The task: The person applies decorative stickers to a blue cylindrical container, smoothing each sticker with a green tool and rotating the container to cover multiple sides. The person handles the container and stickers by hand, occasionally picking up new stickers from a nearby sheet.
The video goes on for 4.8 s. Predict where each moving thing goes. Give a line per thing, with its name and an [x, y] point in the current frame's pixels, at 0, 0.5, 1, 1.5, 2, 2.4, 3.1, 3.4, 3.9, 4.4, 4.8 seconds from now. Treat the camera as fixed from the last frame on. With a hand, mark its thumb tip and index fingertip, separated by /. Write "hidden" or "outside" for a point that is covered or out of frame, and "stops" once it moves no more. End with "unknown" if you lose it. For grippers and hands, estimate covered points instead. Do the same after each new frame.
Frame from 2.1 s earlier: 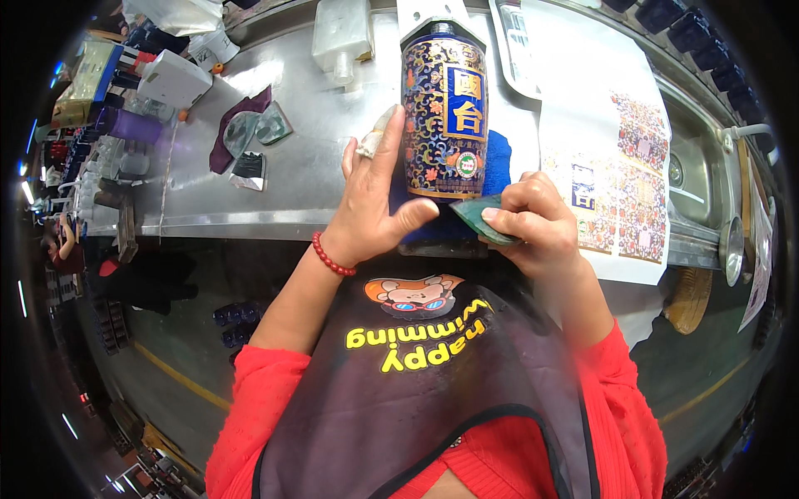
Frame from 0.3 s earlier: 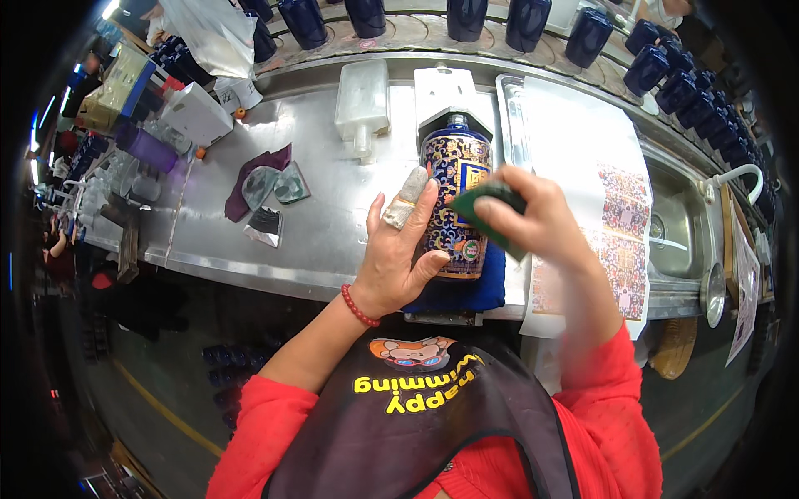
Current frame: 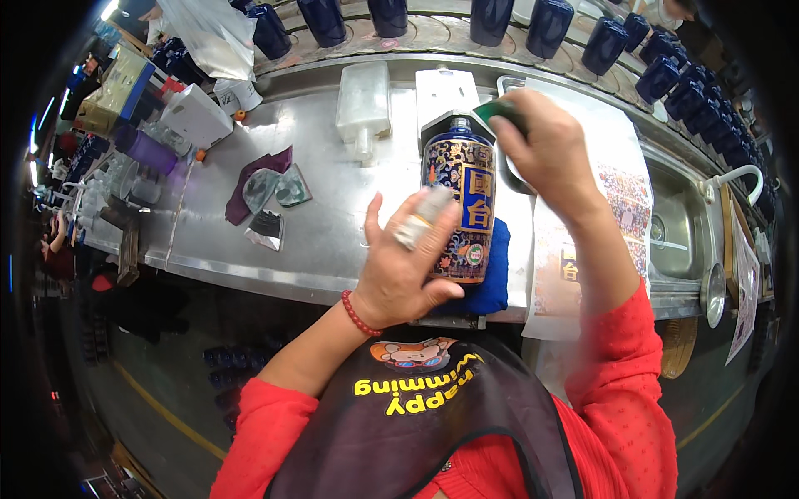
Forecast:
green squeegee: [499, 116] [476, 230] [480, 187] [523, 166] hidden hidden hidden hidden hidden hidden hidden
left hand: [471, 294]/[459, 207] [442, 218]/[427, 152] [448, 223]/[434, 156] [449, 288]/[417, 202] [458, 283]/[464, 226] [448, 291]/[454, 243] [438, 295]/[447, 258] unknown
right hand: [487, 130]/[493, 119] [485, 229]/[479, 206] [486, 193]/[482, 172] [514, 169]/[517, 159] [508, 238]/[472, 204] [502, 266]/[466, 233] [502, 290]/[463, 267] [510, 295]/[474, 269] [507, 296]/[471, 275] stops

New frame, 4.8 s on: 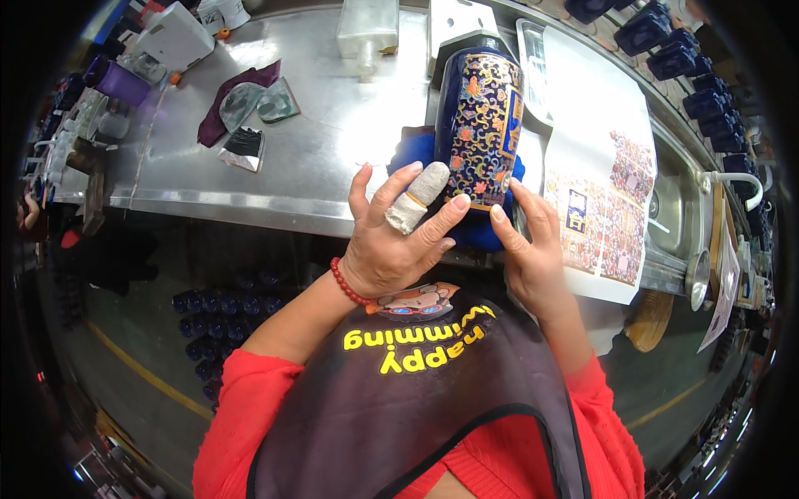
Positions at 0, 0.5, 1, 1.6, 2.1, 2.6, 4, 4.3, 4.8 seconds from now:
green squeegee: hidden hidden hidden [513, 223] [511, 223] [510, 223] [470, 186] [499, 193] [474, 277]
left hand: [446, 238]/[462, 200] [495, 256]/[495, 193] [523, 227]/[505, 119] [502, 140]/[462, 57] [488, 134]/[464, 64] [483, 125]/[461, 56] [470, 213]/[436, 127] stops
right hand: [509, 237]/[486, 209] [503, 236]/[486, 206] [495, 234]/[489, 214] [491, 239]/[480, 216] [487, 240]/[480, 217] [488, 238]/[479, 218] [473, 165]/[460, 144] [497, 194]/[496, 171] [495, 245]/[486, 226]

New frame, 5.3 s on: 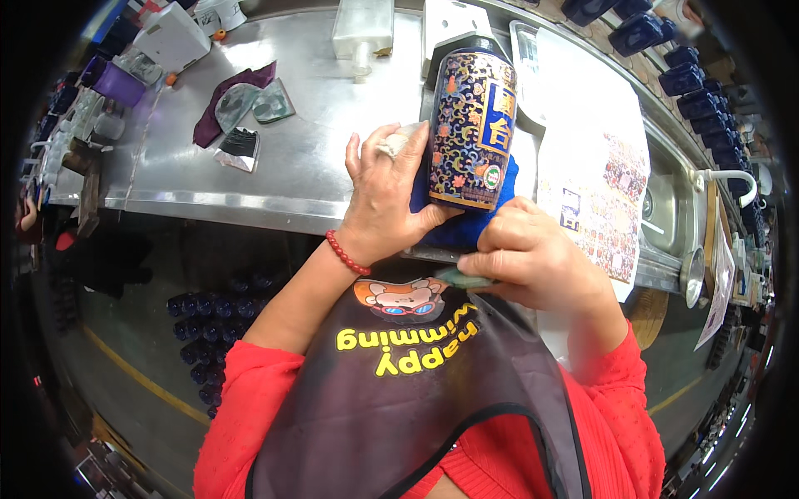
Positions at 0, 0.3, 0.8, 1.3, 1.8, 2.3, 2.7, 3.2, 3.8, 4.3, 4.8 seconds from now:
green squeegee: [462, 278] [464, 247] [480, 226] [503, 213] [508, 203] [519, 194] [501, 180] [519, 110] [518, 122] [517, 133] [507, 130]
left hand: [461, 215]/[423, 124] [460, 213]/[425, 121] [467, 211]/[455, 115] [462, 217]/[437, 117] [464, 216]/[430, 117] [461, 217]/[424, 116] [457, 227]/[456, 127] [457, 206]/[426, 106] [452, 216]/[423, 143] [454, 216]/[425, 135] [456, 215]/[447, 138]
right hand: [489, 248]/[480, 234] [490, 248]/[485, 234] [506, 226]/[501, 211] [499, 200]/[507, 189] [507, 194]/[512, 178] [515, 185]/[520, 167] [507, 171]/[512, 153] [511, 125]/[511, 98] [475, 109]/[474, 98] [511, 138]/[516, 108] [517, 108]/[521, 98]

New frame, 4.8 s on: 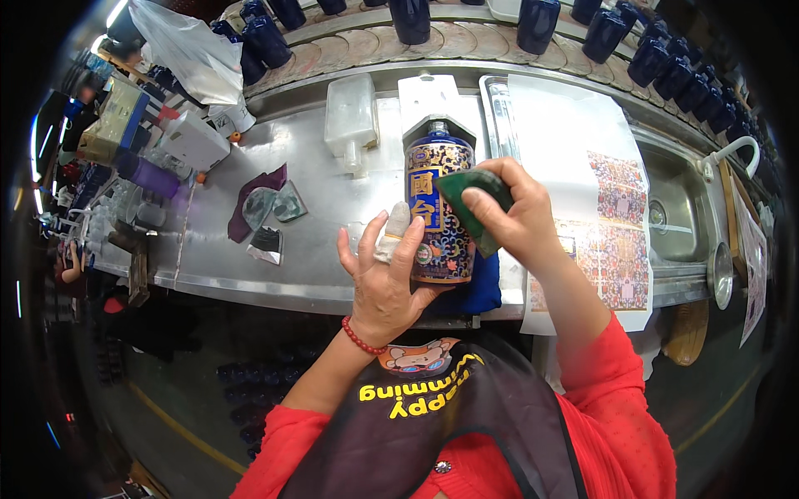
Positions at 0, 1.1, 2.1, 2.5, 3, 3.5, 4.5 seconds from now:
green squeegee: [474, 202] [585, 198] hidden hidden hidden hidden hidden
ornate floral sticker with gold characters: [617, 187] [617, 187] [621, 182] [669, 205] [673, 192] [507, 202] [455, 233]
left hand: [449, 285]/[422, 223] [444, 287]/[395, 208] [438, 289]/[386, 211] [445, 291]/[394, 214] [451, 290]/[401, 210] [448, 272]/[418, 177] [411, 186]/[408, 195]
right hand: [478, 180]/[483, 167] [589, 208]/[580, 186] [644, 156]/[648, 158] [678, 207]/[683, 214] [684, 165]/[688, 167] [570, 179]/[571, 174] [498, 173]/[511, 184]

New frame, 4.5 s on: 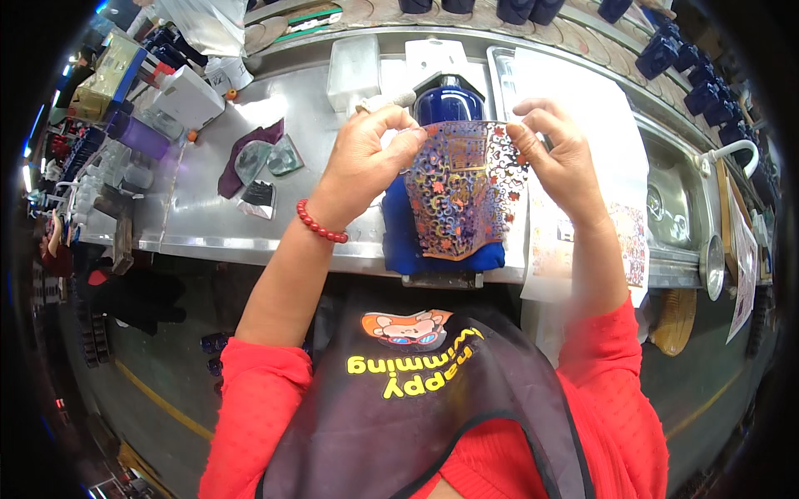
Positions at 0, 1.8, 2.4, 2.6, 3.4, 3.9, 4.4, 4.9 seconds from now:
ornate floral sticker with gold characters: [462, 187] [446, 160] [451, 163] stops
left hand: [421, 135]/[416, 145] [444, 251]/[400, 156] [438, 217]/[418, 135] [439, 220]/[419, 135] [443, 199]/[421, 117] [438, 250]/[394, 157] [447, 239]/[415, 189] [459, 241]/[406, 163]
right hand: [509, 130]/[521, 143] [485, 183]/[488, 124] [469, 196]/[475, 134] [470, 200]/[476, 137] [469, 195]/[477, 129] [483, 195]/[497, 130] [488, 198]/[501, 132] [480, 197]/[492, 132]

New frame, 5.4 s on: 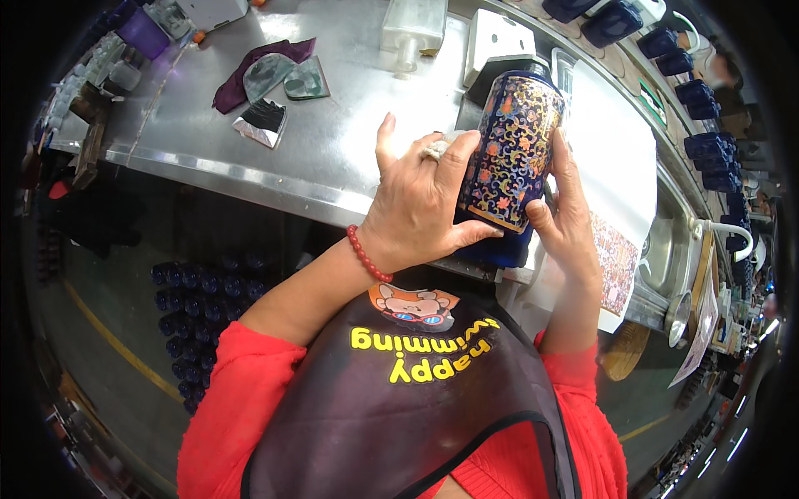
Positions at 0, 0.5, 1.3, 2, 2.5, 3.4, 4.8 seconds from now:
green squeegee: hidden hidden hidden hidden hidden [543, 219] [550, 200]
ornate floral sticker with gold characters: [513, 153] [513, 152] [518, 155] [516, 156] [511, 156] [496, 142] [511, 148]
left hand: [489, 235]/[476, 132] [497, 238]/[485, 130] [506, 182]/[496, 101] [510, 176]/[496, 89] [504, 178]/[495, 83] [471, 225]/[445, 121] [477, 207]/[482, 99]
right hand: [524, 203]/[552, 132] [518, 202]/[550, 129] [535, 188]/[559, 130] [530, 187]/[556, 129] [523, 188]/[551, 121] [486, 231]/[570, 165] [499, 228]/[552, 136]

